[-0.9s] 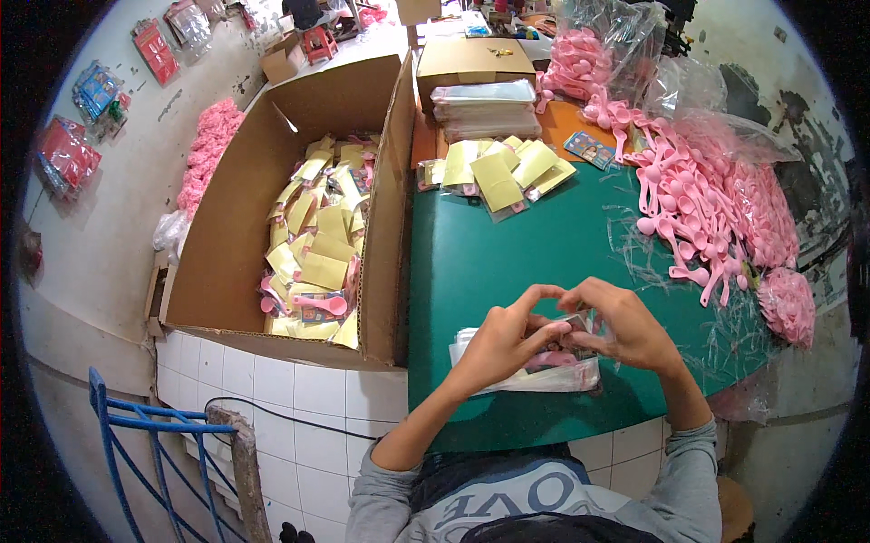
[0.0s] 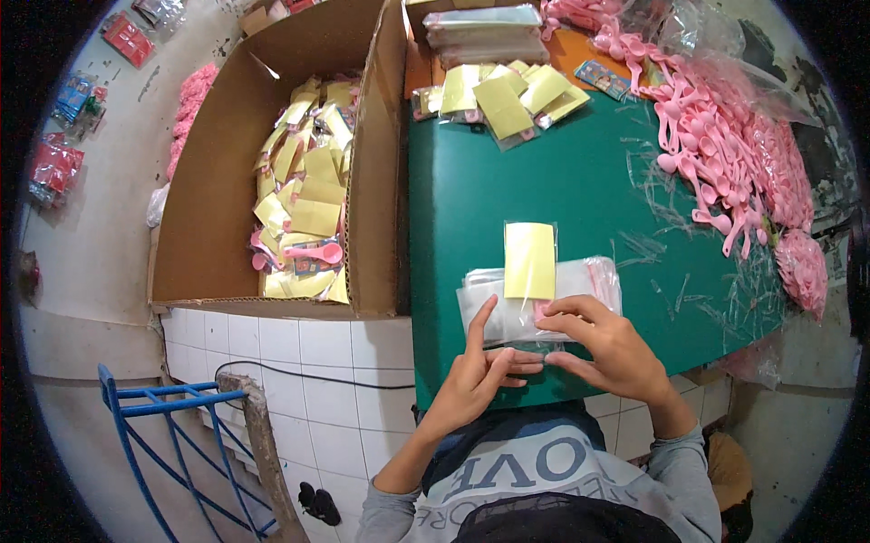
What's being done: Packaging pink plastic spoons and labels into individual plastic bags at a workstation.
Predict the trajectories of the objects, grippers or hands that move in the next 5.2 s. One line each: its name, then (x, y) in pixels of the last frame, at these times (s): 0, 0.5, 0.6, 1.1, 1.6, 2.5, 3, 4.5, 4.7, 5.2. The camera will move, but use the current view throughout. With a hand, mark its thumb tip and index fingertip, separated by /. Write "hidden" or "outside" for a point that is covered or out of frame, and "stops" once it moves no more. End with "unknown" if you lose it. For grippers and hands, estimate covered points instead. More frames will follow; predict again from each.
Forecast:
clear bag with yellow card and pink spoon: (530, 278) (527, 289) (525, 292) (521, 301) (523, 311) (529, 333) (525, 336) (514, 104) stops
pink plastic spoon: hidden hidden hidden hidden hidden hidden hidden (648, 52) (642, 152) (632, 277)
left hand: (509, 346)/(491, 298) (509, 355)/(498, 303) (510, 353)/(499, 302) (509, 355)/(519, 327) (519, 386)/(528, 366) (518, 382)/(508, 369) (512, 385)/(506, 351) (557, 281)/(561, 265) (555, 275)/(556, 267) (573, 287)/(569, 251)
right hand: (555, 360)/(546, 322) (523, 379)/(526, 363) (522, 386)/(526, 371) (700, 294)/(696, 281) (561, 359)/(556, 341) (560, 363)/(567, 357) (561, 361)/(558, 336) (643, 63)/(647, 59) (658, 167)/(647, 150) (658, 267)/(663, 254)

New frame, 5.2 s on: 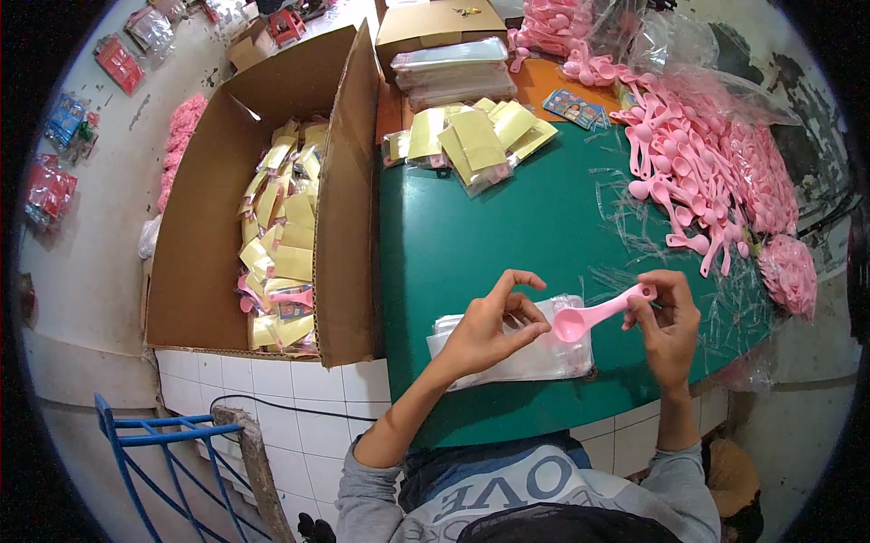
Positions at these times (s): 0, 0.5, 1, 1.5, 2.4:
pink plastic spoon: (600, 312) (598, 315) (561, 333) (529, 326) (516, 331)
clear plastic bag: (527, 348) (524, 353) (524, 358) (529, 320) (533, 312)
left hand: (541, 326)/(536, 291) (544, 321)/(541, 283) (552, 324)/(553, 286) (525, 288)/(541, 292) (496, 289)/(517, 293)
right hand: (626, 300)/(630, 287) (634, 305)/(656, 288) (595, 306)/(617, 285) (588, 297)/(570, 287) (589, 114)/(590, 107)

